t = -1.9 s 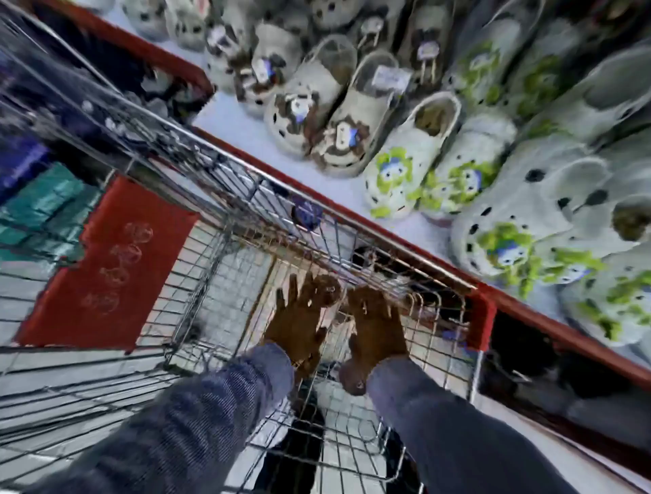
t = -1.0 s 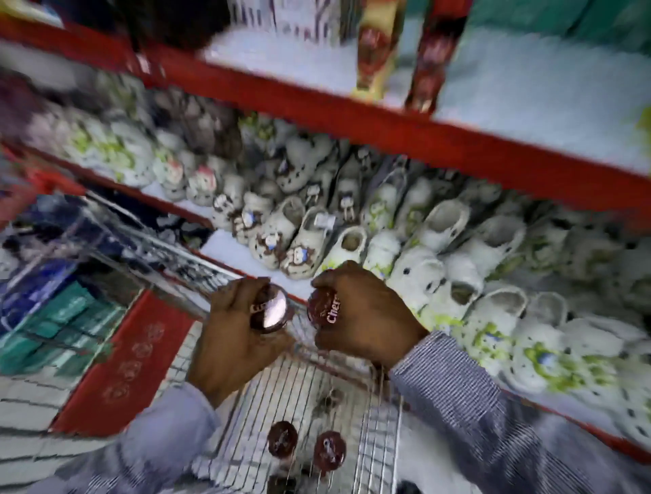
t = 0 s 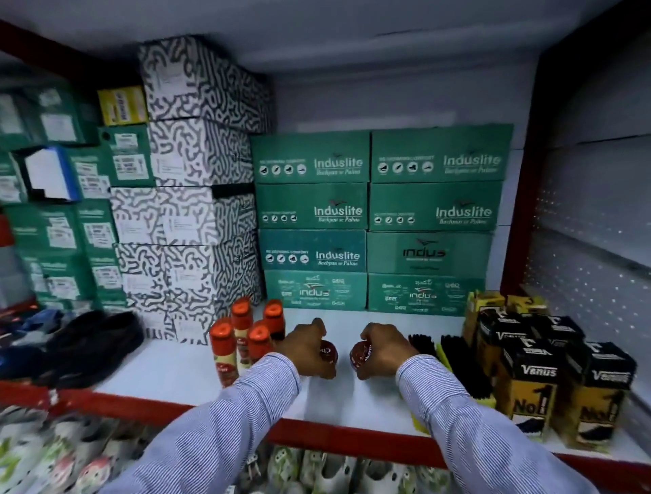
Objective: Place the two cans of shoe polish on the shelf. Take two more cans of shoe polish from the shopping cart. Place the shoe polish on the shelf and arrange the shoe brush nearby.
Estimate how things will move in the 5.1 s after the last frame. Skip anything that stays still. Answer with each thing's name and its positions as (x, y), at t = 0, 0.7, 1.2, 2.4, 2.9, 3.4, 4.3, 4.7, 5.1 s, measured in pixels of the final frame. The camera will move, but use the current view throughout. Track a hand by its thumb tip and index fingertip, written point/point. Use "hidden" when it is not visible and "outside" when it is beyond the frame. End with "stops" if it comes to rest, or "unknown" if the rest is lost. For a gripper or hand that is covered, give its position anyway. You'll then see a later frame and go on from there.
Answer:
round dark red Cherry shoe polish tin: (325, 353) (323, 364) (315, 365) (315, 365) (315, 365) (315, 365) (324, 364) (328, 363) (330, 362)
round dark red Cherry shoe polish tin: (361, 354) (354, 363) (350, 385) (350, 385) (350, 385) (352, 377) (355, 365) stops
round dark red Cherry shoe polish tin: outside outside outside hidden outside (302, 393) (322, 397) stops
round dark red Cherry shoe polish tin: outside outside outside hidden outside (349, 390) (358, 401) stops
left hand: (333, 375)/(322, 334) (325, 367)/(321, 330) outside outside outside (316, 425)/(296, 364) (323, 364)/(328, 361) (333, 359)/(321, 361) (337, 358)/(332, 357)
right hand: (356, 379)/(364, 339) (351, 363)/(359, 327) outside outside outside (335, 420)/(351, 382) (362, 380)/(352, 376) stops

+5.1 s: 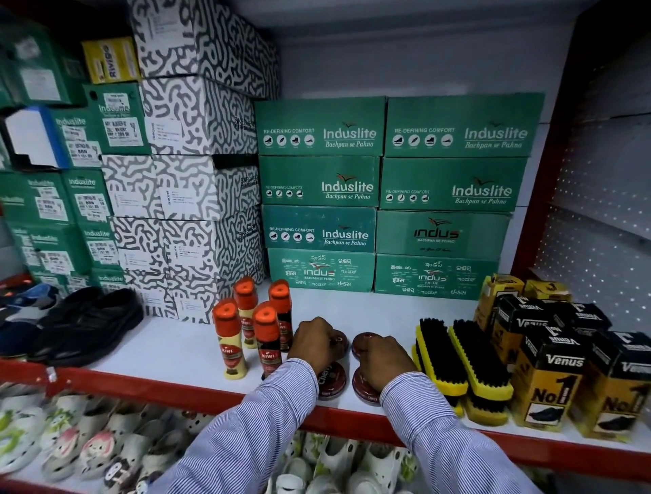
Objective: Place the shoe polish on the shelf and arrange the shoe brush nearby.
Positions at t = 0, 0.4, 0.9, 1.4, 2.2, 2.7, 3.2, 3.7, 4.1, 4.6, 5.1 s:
round dark red Cherry shoe polish tin: (366, 385) (366, 385) (367, 380) (363, 375) (364, 375) (364, 374) stops
stack of yellow and black shoe brushes: (440, 360) (440, 360) (440, 360) (440, 360) (440, 360) (440, 360) (442, 368) (459, 376) (577, 409) stops
stack of yellow and black shoe brushes: (481, 367) (481, 367) (481, 367) (481, 367) (481, 367) (481, 367) (471, 346) (477, 351) (485, 347) (497, 341) (497, 341)
left hand: (345, 341)/(339, 339) (332, 348)/(335, 346) (345, 378)/(334, 370) (345, 376)/(337, 365) (346, 376)/(338, 367) (345, 378)/(341, 365) (435, 379)/(439, 332) (453, 386)/(453, 350) (499, 379)/(504, 319) (571, 384)/(560, 324) (577, 390)/(560, 324)
right hand: (368, 368)/(358, 362) (370, 370)/(361, 355) (361, 384)/(356, 374) (355, 378)/(353, 366) (356, 375)/(360, 365) (357, 378)/(361, 359) (479, 380)/(456, 347) (505, 392)/(471, 367) (550, 367)/(542, 315) (614, 362)/(624, 322) (612, 360)/(624, 318)

